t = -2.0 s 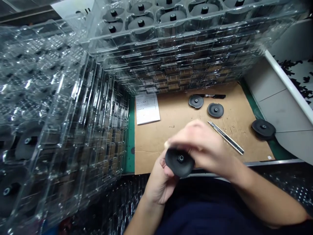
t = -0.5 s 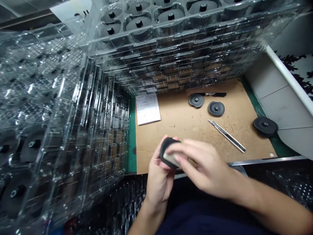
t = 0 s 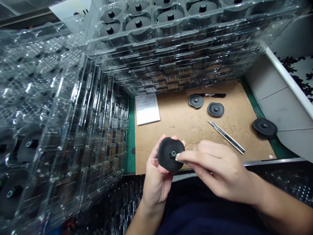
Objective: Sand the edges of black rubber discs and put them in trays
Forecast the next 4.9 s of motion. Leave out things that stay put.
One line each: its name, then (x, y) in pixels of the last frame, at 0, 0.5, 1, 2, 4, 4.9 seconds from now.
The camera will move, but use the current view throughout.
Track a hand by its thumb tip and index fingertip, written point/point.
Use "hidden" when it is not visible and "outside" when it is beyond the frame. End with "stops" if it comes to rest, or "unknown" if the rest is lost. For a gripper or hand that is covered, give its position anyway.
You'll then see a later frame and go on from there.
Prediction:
black rubber disc: (171, 155) (170, 155) (164, 151) (162, 144) hidden (170, 187)
cream sanding sponge wedge: (179, 157) (200, 145) (174, 159) (185, 156) (167, 147) (210, 219)
left hand: (166, 163)/(165, 138) (165, 170)/(161, 140) (173, 158)/(154, 139) (164, 149)/(153, 136) unknown
right hand: (194, 164)/(179, 159) (200, 146)/(194, 139) (189, 168)/(175, 156) (190, 153)/(183, 151) (187, 159)/(173, 153) (213, 219)/(200, 202)

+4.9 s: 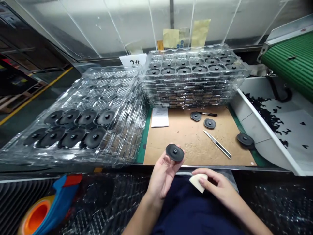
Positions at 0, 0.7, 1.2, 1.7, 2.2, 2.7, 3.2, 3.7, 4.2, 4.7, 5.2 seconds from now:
black rubber disc: (175, 153) (183, 143) (185, 155) (179, 141) (177, 124) (173, 122) (175, 124) (176, 126) (174, 128) (175, 128) (182, 131)
cream sanding sponge wedge: (198, 182) (218, 173) (230, 204) (220, 185) (187, 119) (183, 121) (184, 120) (187, 124) (183, 134) (182, 136) (198, 132)
left hand: (169, 155)/(173, 145) (186, 153)/(181, 137) (179, 156)/(183, 149) (171, 140)/(180, 138) (172, 124)/(175, 121) (169, 121)/(173, 120) (173, 124)/(173, 121) (179, 130)/(171, 121) (178, 132)/(170, 122) (177, 133)/(171, 123) (178, 131)/(184, 126)
right hand: (199, 178)/(193, 175) (221, 171)/(211, 165) (233, 198)/(224, 194) (222, 189)/(214, 176) (189, 129)/(182, 121) (184, 124)/(177, 119) (186, 127)/(181, 120) (187, 135)/(182, 126) (184, 139)/(179, 130) (184, 141)/(179, 131) (200, 136)/(196, 130)

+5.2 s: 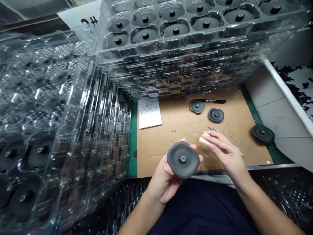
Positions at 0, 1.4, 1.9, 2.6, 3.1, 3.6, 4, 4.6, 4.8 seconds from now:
black rubber disc: (183, 160) (183, 159) (180, 154) (168, 149) (166, 149) (165, 151) (166, 151) (186, 160) (193, 176)
cream sanding sponge wedge: (205, 140) (188, 139) (190, 136) (184, 133) (184, 143) (183, 148) (182, 157) (202, 133) (197, 156)
left hand: (176, 165)/(184, 143) (176, 166)/(185, 143) (172, 168)/(176, 137) (176, 160)/(158, 137) (174, 168)/(153, 141) (177, 171)/(151, 143) (177, 172)/(153, 143) (172, 158)/(193, 147) (187, 173)/(205, 169)
right hand: (208, 147)/(202, 138) (195, 153)/(182, 150) (194, 148)/(183, 142) (188, 153)/(178, 144) (185, 161)/(177, 148) (184, 162)/(176, 151) (183, 165)/(176, 150) (203, 144)/(196, 135) (201, 169)/(186, 172)

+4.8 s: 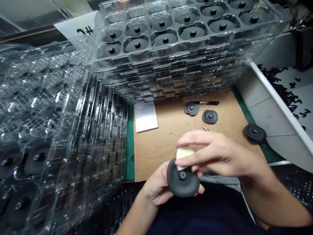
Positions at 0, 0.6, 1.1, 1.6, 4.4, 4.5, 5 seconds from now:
black rubber disc: (183, 178) (181, 174) (174, 168) (179, 167) (167, 222) outside outside
cream sanding sponge wedge: (184, 157) (193, 151) (183, 145) stops
left hand: (176, 175)/(196, 170) (173, 173)/(194, 163) (158, 157)/(186, 155) (185, 182)/(162, 149) outside outside outside
right hand: (190, 170)/(176, 174) (196, 158)/(184, 162) (187, 152)/(181, 142) (201, 165)/(193, 155) (159, 230)/(146, 231) outside outside

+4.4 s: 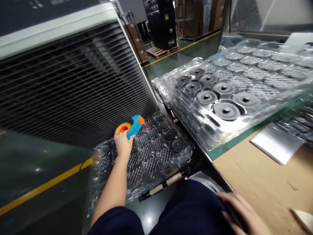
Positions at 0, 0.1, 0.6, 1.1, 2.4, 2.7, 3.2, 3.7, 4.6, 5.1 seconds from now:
black rubber disc: (234, 215) (196, 196) (162, 185) (162, 182) (174, 187) (241, 191) outside (282, 178) (288, 166) (288, 165)
cream sanding sponge wedge: (304, 219) (304, 219) (304, 219) (304, 219) (304, 219) (304, 219) (304, 219) (293, 204) (286, 183) (287, 182)
blue and orange tape dispenser: (130, 128) (130, 129) (122, 133) (94, 149) hidden (132, 134) hidden hidden hidden hidden
left hand: (134, 134)/(129, 131) (134, 135)/(129, 131) (129, 139)/(125, 135) (105, 152)/(98, 150) unknown
right hand: (216, 206)/(204, 189) (197, 195)/(183, 177) (164, 183)/(154, 167) (163, 182)/(154, 166) (174, 192)/(162, 173) (232, 189)/(224, 179) unknown

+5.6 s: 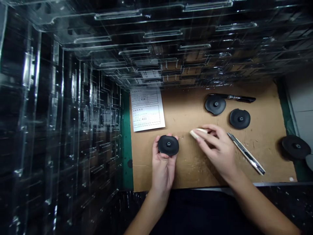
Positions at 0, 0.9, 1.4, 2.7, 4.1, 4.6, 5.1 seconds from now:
black rubber disc: (168, 146) (169, 150) (169, 152) (174, 152) (206, 226) outside (207, 202)
cream sanding sponge wedge: (198, 134) (182, 141) (197, 158) (185, 143) (196, 226) (207, 199) (197, 169)
left hand: (165, 152)/(161, 139) (168, 157)/(160, 144) (165, 161)/(159, 146) (174, 159)/(165, 146) outside/(202, 187) outside/(212, 208) (201, 224)/(200, 173)
right hand: (198, 143)/(193, 135) (184, 148)/(180, 147) (195, 158)/(192, 155) (185, 154)/(178, 153) unknown

